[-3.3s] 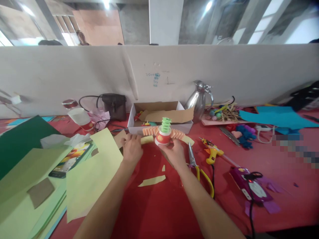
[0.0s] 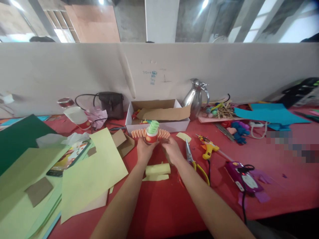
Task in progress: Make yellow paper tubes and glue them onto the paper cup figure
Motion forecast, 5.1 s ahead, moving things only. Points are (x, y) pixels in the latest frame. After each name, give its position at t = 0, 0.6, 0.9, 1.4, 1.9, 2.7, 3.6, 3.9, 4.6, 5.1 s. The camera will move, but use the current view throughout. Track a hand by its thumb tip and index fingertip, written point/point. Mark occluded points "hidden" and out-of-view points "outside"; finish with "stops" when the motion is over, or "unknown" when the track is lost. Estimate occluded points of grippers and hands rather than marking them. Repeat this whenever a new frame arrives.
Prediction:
yellow paper tube: (158, 170) (159, 169) (159, 168) (169, 116) (150, 126) (152, 126) (165, 113) (184, 144) (174, 139) (174, 139)
left hand: (158, 141)/(148, 138) (159, 142)/(149, 139) (157, 143)/(148, 141) (157, 143)/(149, 139) (157, 142)/(149, 138) (157, 142)/(149, 139) (157, 142)/(147, 138) (152, 148)/(143, 141) (150, 178)/(156, 180) (148, 177)/(152, 180)
right hand: (163, 144)/(161, 136) (164, 174)/(159, 163) (166, 172)/(160, 162) (175, 120)/(173, 112) (158, 128)/(149, 121) (159, 129)/(151, 122) (173, 121)/(172, 107) (190, 148)/(187, 138) (180, 154)/(181, 157) (177, 166)/(173, 161)

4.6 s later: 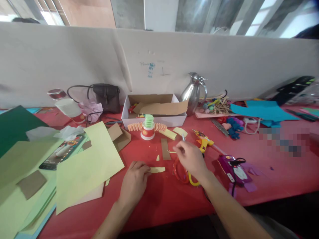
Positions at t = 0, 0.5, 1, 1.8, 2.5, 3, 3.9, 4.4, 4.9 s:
red and yellow scissors: (185, 163) (185, 163) (185, 163) (185, 163) (189, 159) (184, 174) (163, 231) (167, 220) (168, 217)
large yellow paper sheet: (89, 165) (89, 165) (89, 165) (86, 165) (86, 204) (92, 223) (99, 227) (99, 223) (100, 228)
narrow yellow paper scrap: (156, 170) (154, 167) (147, 165) stops
left hand: (146, 171)/(152, 173) (144, 170)/(147, 173) (138, 158)/(142, 148) (116, 175)/(117, 165) (96, 236)/(103, 224) outside outside outside outside
right hand: (175, 148)/(176, 151) (172, 160)/(168, 155) (169, 164)/(163, 157) (143, 183)/(144, 189) (192, 170)/(192, 157) unknown

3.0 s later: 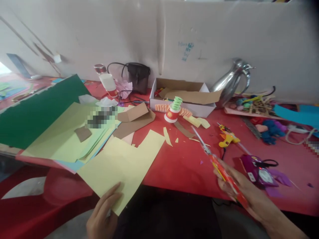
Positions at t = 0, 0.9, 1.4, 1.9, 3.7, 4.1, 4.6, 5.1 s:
red and yellow scissors: (202, 154) (181, 182) (184, 178) (185, 177) (195, 159) (195, 155) (198, 141) (200, 142)
large yellow paper sheet: (121, 167) (127, 170) (126, 169) (126, 172) (112, 159) (114, 142) (157, 147) (127, 144)
left hand: (111, 203)/(121, 195) (129, 201)/(133, 194) (127, 203)/(131, 194) (129, 204)/(131, 195) (117, 188)/(127, 176) (133, 165)/(130, 148) (164, 172)/(170, 153) (132, 170)/(137, 162)

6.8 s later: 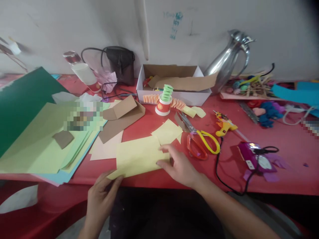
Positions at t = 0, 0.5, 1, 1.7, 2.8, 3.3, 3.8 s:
large yellow paper sheet: (142, 157) (138, 158) (138, 160) (138, 158) (110, 161) (158, 144) (161, 151)
left hand: (122, 177)/(122, 173) (120, 171)/(117, 167) (119, 164)/(113, 154) (118, 162)/(119, 154) (109, 159)/(107, 156) (154, 147)/(152, 143) (156, 155)/(154, 150)
right hand: (159, 165)/(158, 151) (156, 162)/(156, 143) (156, 162)/(155, 152) (155, 160)/(154, 150) (163, 146)/(161, 138) (160, 158)/(160, 144) (175, 142)/(179, 144)

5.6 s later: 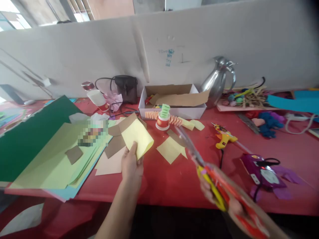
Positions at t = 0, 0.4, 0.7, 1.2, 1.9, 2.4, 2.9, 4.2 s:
red and yellow scissors: (207, 172) (184, 186) (179, 182) (181, 181) (187, 190) (181, 188) (183, 179) (192, 166)
large yellow paper sheet: (137, 137) (133, 139) (133, 140) (135, 142) (132, 141) (136, 142) (147, 147) (159, 162)
left hand: (138, 141)/(135, 144) (135, 143)/(132, 145) (134, 145)/(132, 144) (135, 147)/(133, 144) (132, 146)/(131, 146) (134, 147)/(133, 145) (145, 152)/(143, 146) (156, 166)/(150, 155)
right hand: (221, 200)/(193, 174) (227, 207)/(189, 213) (218, 194)/(177, 198) (224, 183)/(175, 187) (227, 189)/(192, 220) (214, 182)/(181, 201) (214, 173)/(178, 186) (221, 168)/(184, 173)

